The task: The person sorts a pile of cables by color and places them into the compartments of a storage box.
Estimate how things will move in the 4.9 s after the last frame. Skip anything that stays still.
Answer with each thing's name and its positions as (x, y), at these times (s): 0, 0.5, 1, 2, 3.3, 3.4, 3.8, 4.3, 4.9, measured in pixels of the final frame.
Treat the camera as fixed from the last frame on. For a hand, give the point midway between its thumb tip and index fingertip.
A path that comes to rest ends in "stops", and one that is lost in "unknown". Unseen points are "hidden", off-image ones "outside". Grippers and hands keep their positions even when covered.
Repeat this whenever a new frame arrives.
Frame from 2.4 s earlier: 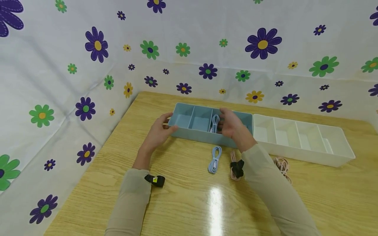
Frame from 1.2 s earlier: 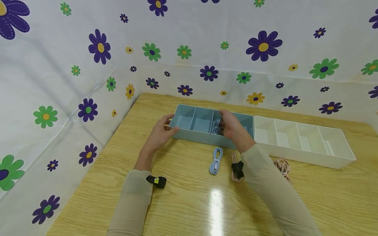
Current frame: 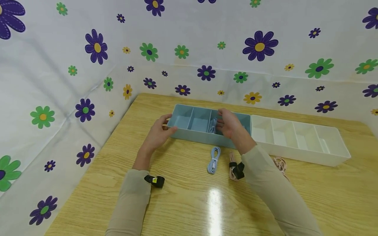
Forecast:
right hand: (211, 112) (219, 110) (228, 114) (228, 120) (244, 118) (247, 117) (252, 116) (256, 114) (261, 113)

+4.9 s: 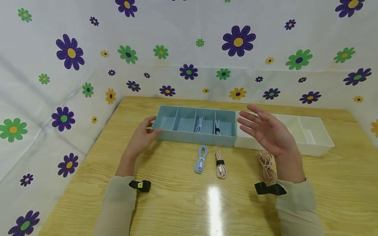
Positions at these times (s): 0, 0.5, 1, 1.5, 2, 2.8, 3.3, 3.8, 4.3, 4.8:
right hand: (242, 110) (241, 108) (225, 114) (225, 120) (215, 126) (202, 137) (201, 138) (196, 143) (192, 145) (191, 146)

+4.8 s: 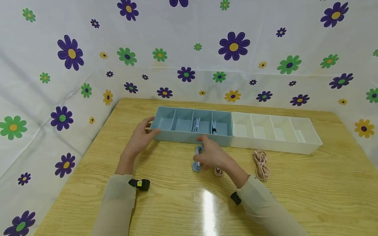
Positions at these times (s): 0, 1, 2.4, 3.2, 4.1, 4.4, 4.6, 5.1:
coiled light blue cable: (197, 159) (196, 159) (192, 158) (192, 158) (194, 156) (194, 154) (196, 150) (196, 146)
right hand: (189, 146) (186, 150) (183, 154) (182, 154) (185, 151) (186, 151) (188, 147) (189, 144)

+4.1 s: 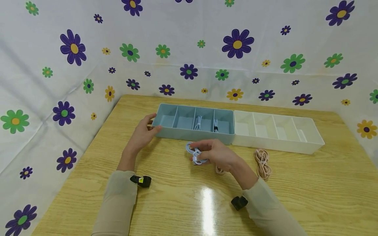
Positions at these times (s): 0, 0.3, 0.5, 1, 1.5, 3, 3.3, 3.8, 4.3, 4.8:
coiled light blue cable: (196, 154) (196, 152) (198, 148) (199, 144) (201, 142) (202, 141) (202, 140) (201, 137) (201, 136) (199, 134)
right hand: (187, 149) (188, 148) (190, 145) (191, 142) (193, 138) (195, 136) (196, 133) (195, 130) (195, 128) (192, 127)

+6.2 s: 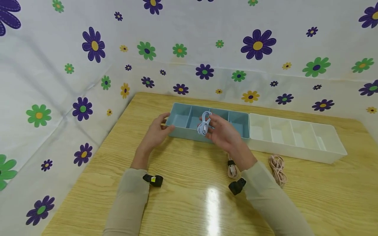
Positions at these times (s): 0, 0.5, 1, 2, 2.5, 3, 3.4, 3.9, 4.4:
coiled light blue cable: (204, 123) (202, 118) (199, 115) (193, 118) (193, 119) (192, 122) (194, 122) stops
right hand: (200, 115) (200, 109) (197, 105) (188, 106) (190, 107) (187, 107) (190, 108) (194, 108) (193, 107)

